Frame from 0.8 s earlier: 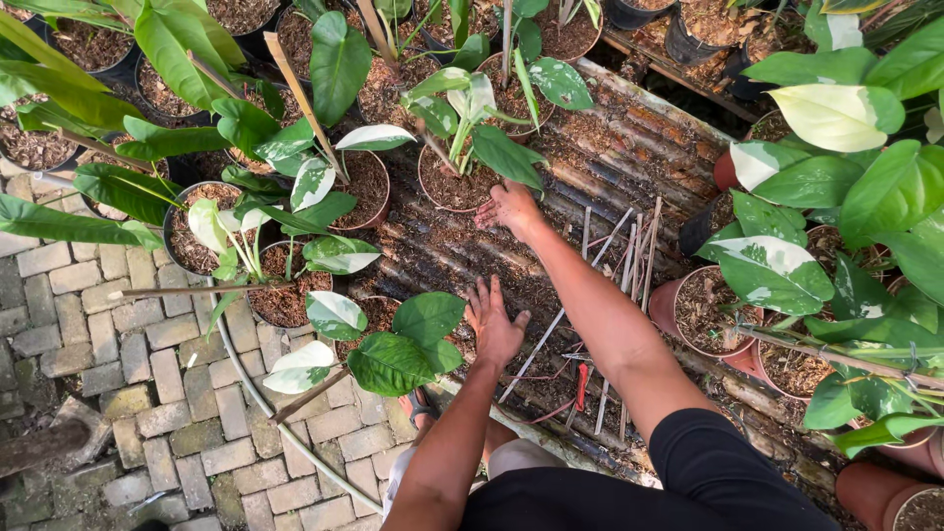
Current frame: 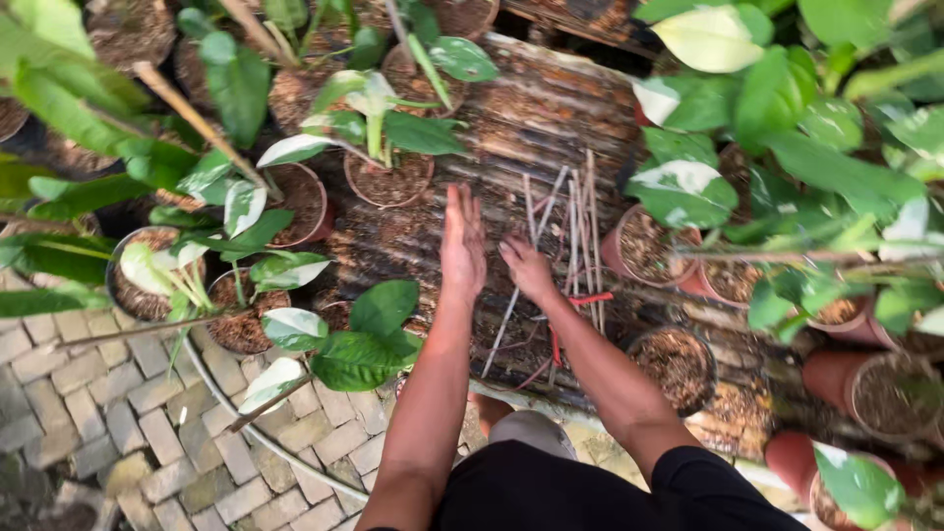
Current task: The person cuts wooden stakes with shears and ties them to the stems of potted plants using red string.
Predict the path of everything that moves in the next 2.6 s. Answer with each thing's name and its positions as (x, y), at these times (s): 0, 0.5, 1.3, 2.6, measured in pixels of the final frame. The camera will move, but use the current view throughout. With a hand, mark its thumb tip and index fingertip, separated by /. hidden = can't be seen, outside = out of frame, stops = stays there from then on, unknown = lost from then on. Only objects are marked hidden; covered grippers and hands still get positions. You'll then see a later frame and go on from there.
left hand: (452, 216)/(461, 200) (608, 303)/(611, 287) (720, 465)/(726, 461) (715, 470)/(708, 456)
right hand: (496, 253)/(498, 227) (648, 362)/(665, 348) (748, 516)/(757, 507) (881, 493)/(889, 490)

